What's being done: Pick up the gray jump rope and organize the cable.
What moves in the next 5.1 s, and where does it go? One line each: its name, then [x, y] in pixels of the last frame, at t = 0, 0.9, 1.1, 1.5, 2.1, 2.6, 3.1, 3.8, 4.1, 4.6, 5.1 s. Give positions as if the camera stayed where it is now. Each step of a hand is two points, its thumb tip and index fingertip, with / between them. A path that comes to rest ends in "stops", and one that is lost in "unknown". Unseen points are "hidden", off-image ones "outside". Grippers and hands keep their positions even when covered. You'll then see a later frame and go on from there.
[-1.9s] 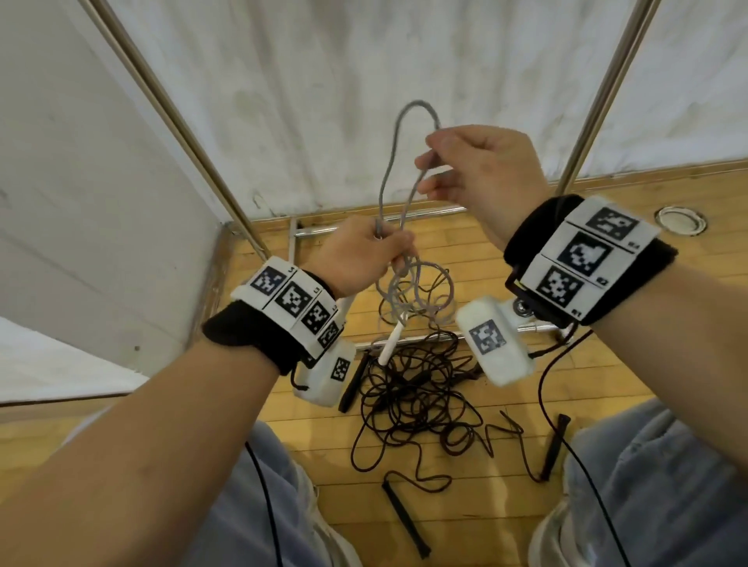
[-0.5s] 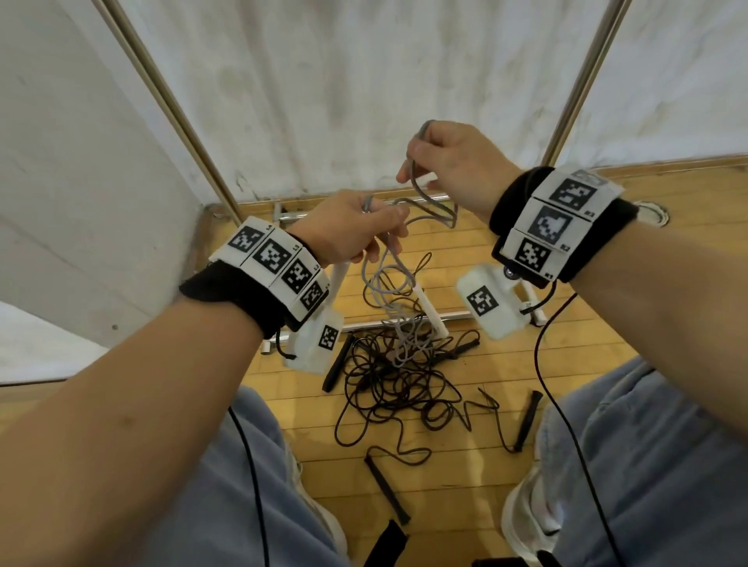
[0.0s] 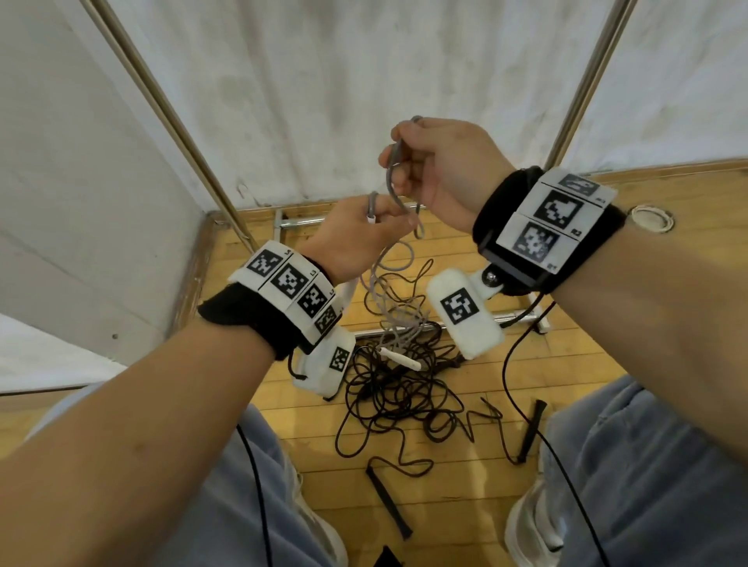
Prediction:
gray jump rope with white handles: [383, 260] [356, 249] [348, 254] [339, 246] [370, 258] [375, 244] [344, 260] [354, 212] [355, 201] [376, 169] [324, 119]
left hand: [413, 215]/[403, 231] [337, 152]/[354, 180] [324, 141]/[344, 165] [310, 131]/[332, 156] [379, 237]/[382, 246] [392, 187]/[378, 208] [373, 246]/[367, 248] [378, 203]/[373, 230] [371, 210]/[364, 225] [371, 201]/[368, 183] [337, 137]/[341, 154]
right hand: [402, 130]/[395, 139] [383, 204]/[384, 168] [383, 178]/[382, 144] [373, 272]/[379, 288] [418, 150]/[405, 160] [365, 213]/[383, 235] [377, 157]/[358, 207] [376, 128]/[386, 160] [369, 159]/[396, 194] [428, 93]/[450, 137] [395, 149]/[395, 195]

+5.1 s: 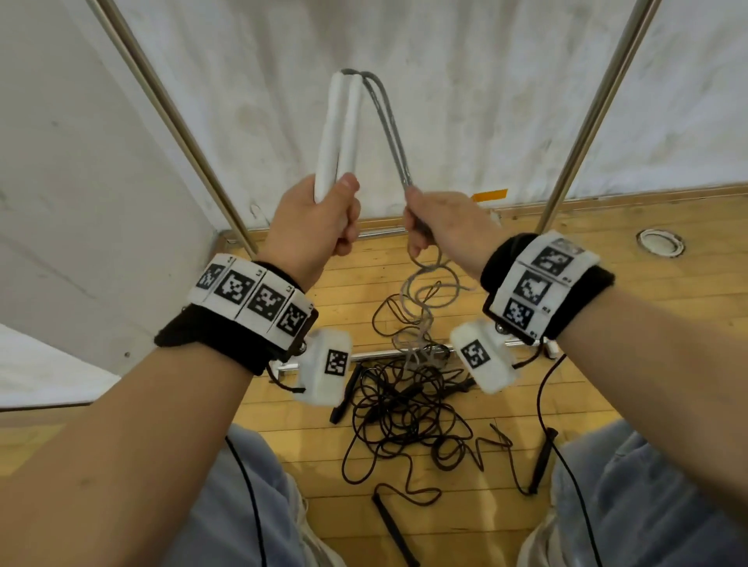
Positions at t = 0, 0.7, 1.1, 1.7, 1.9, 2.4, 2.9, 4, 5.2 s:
gray jump rope with white handles: [339, 158] [328, 170] [292, 155] [316, 182] [346, 211] [392, 269] [405, 234] [380, 216] [356, 256]
left hand: [351, 174]/[354, 190] [346, 180]/[352, 189] [323, 170]/[323, 176] [322, 201]/[311, 205] [360, 219]/[340, 236] [374, 283]/[375, 280] [397, 266]/[414, 261] [376, 223]/[356, 233] [338, 271]/[328, 255]
right hand: [406, 185]/[406, 229] [359, 252]/[359, 284] [355, 261]/[370, 289] [387, 252]/[410, 269] [405, 244]/[416, 253] [400, 235]/[436, 233] [436, 220]/[438, 234] [391, 231]/[395, 261] [363, 252]/[392, 273]

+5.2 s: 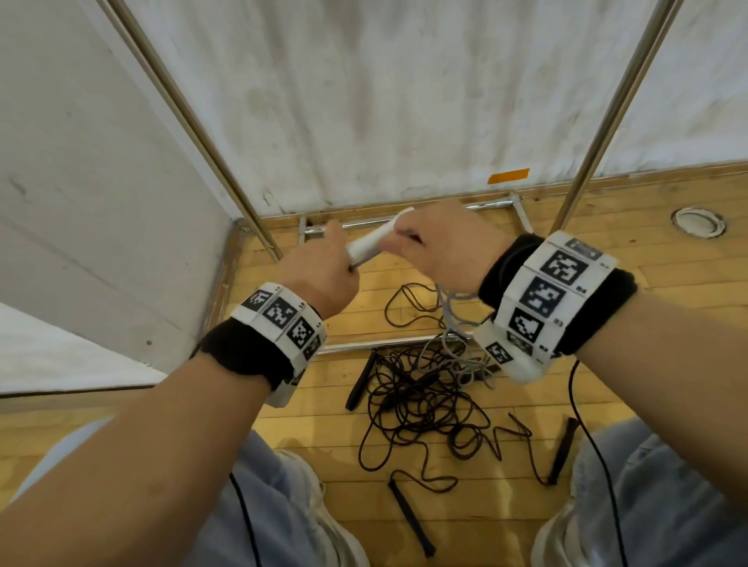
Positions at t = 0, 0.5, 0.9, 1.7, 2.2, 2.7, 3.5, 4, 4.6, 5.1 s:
gray jump rope with white handles: [367, 243] [421, 247] [428, 209] [423, 157] [366, 125] [372, 206] [410, 245] [433, 222] [375, 162] [438, 171]
left hand: [350, 259]/[339, 242] [400, 275]/[404, 260] [412, 237]/[399, 220] [414, 180]/[388, 170] [364, 142]/[339, 132] [362, 222]/[351, 201] [388, 254]/[381, 245] [413, 251]/[401, 233] [379, 175]/[358, 181] [437, 179]/[409, 201]
right hand: [374, 239]/[404, 261] [419, 188]/[476, 202] [436, 189]/[447, 213] [408, 225]/[416, 250] [398, 198]/[402, 214] [385, 217]/[414, 250] [419, 195]/[443, 219] [447, 188]/[469, 214] [382, 230]/[388, 265] [395, 244]/[390, 244]

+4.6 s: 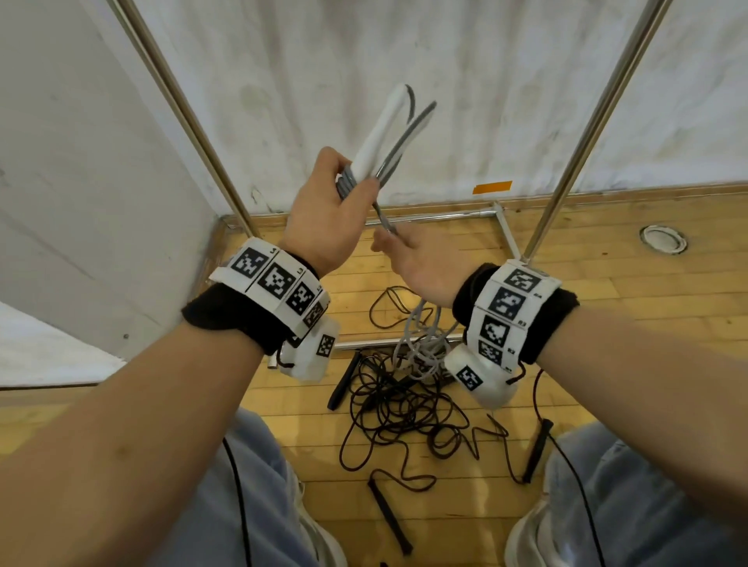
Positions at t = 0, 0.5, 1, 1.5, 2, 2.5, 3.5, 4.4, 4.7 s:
gray jump rope with white handles: [372, 161] [431, 174] [342, 148] [367, 224] [399, 259] [424, 256] [401, 184] [375, 155] [347, 169]
left hand: [376, 174]/[354, 179] [431, 179]/[404, 199] [345, 162]/[323, 147] [364, 240]/[352, 223] [396, 267]/[387, 260] [429, 260]/[406, 265] [384, 168]/[381, 188] [387, 161]/[361, 170] [353, 178]/[326, 169]
right hand: [375, 228]/[379, 262] [386, 242]/[381, 243] [382, 224]/[387, 254] [399, 215]/[402, 246] [396, 205]/[412, 235] [426, 193]/[469, 220] [391, 244]/[385, 255] [387, 226]/[382, 234] [381, 228]/[376, 245]

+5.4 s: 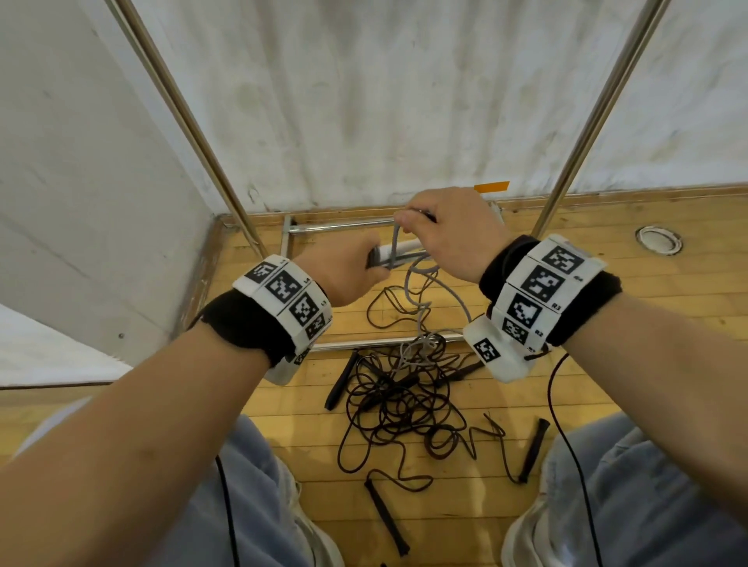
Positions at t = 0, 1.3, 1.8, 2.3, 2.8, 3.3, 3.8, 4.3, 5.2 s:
gray jump rope with white handles: [392, 254] [384, 179] [409, 186] [356, 158] [371, 234] [400, 259] [411, 228] [372, 164] [349, 190]
left hand: [392, 268]/[371, 264] [383, 186]/[368, 189] [404, 185]/[392, 192] [361, 165]/[348, 158] [366, 246]/[360, 230] [402, 264]/[375, 265] [418, 241]/[417, 247] [377, 165]/[376, 157] [357, 197]/[339, 180]
right hand: [398, 205]/[409, 228] [398, 214]/[394, 243] [382, 237]/[383, 250] [384, 225]/[385, 237] [391, 247]/[396, 268] [414, 212]/[448, 233] [443, 204]/[428, 215] [386, 227]/[382, 226] [387, 222]/[406, 256]

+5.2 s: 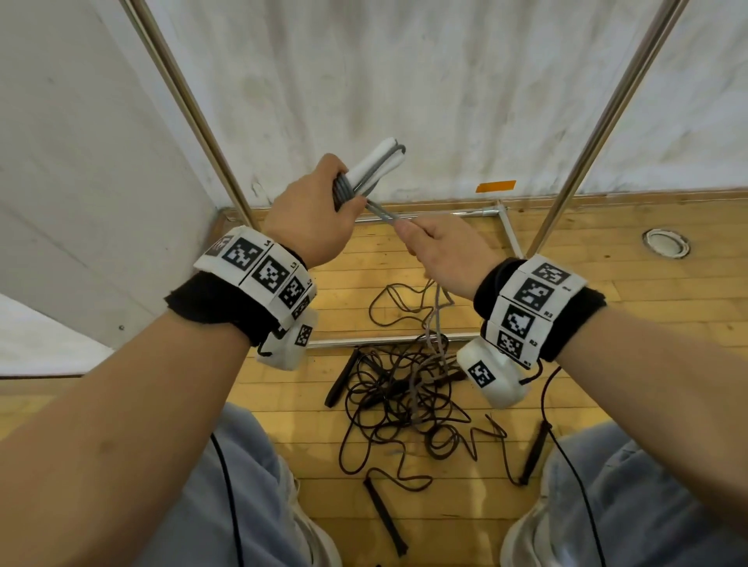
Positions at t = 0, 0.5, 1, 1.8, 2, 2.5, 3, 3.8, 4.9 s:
gray jump rope with white handles: [356, 184] [396, 248] [428, 258] [393, 172] [386, 164] [360, 173] [369, 209] [416, 255] [375, 187]
left hand: [364, 191]/[346, 173] [394, 258]/[392, 243] [438, 267]/[412, 265] [402, 174]/[387, 183] [391, 168]/[386, 169] [374, 178]/[359, 157] [376, 217]/[354, 209] [431, 270]/[407, 265] [395, 192]/[377, 177]
right hand: [394, 217]/[414, 252] [407, 203]/[411, 229] [426, 176]/[447, 208] [409, 185]/[407, 232] [396, 199]/[396, 238] [397, 217]/[401, 238] [403, 223]/[420, 239] [405, 210]/[417, 226] [390, 225]/[400, 252]

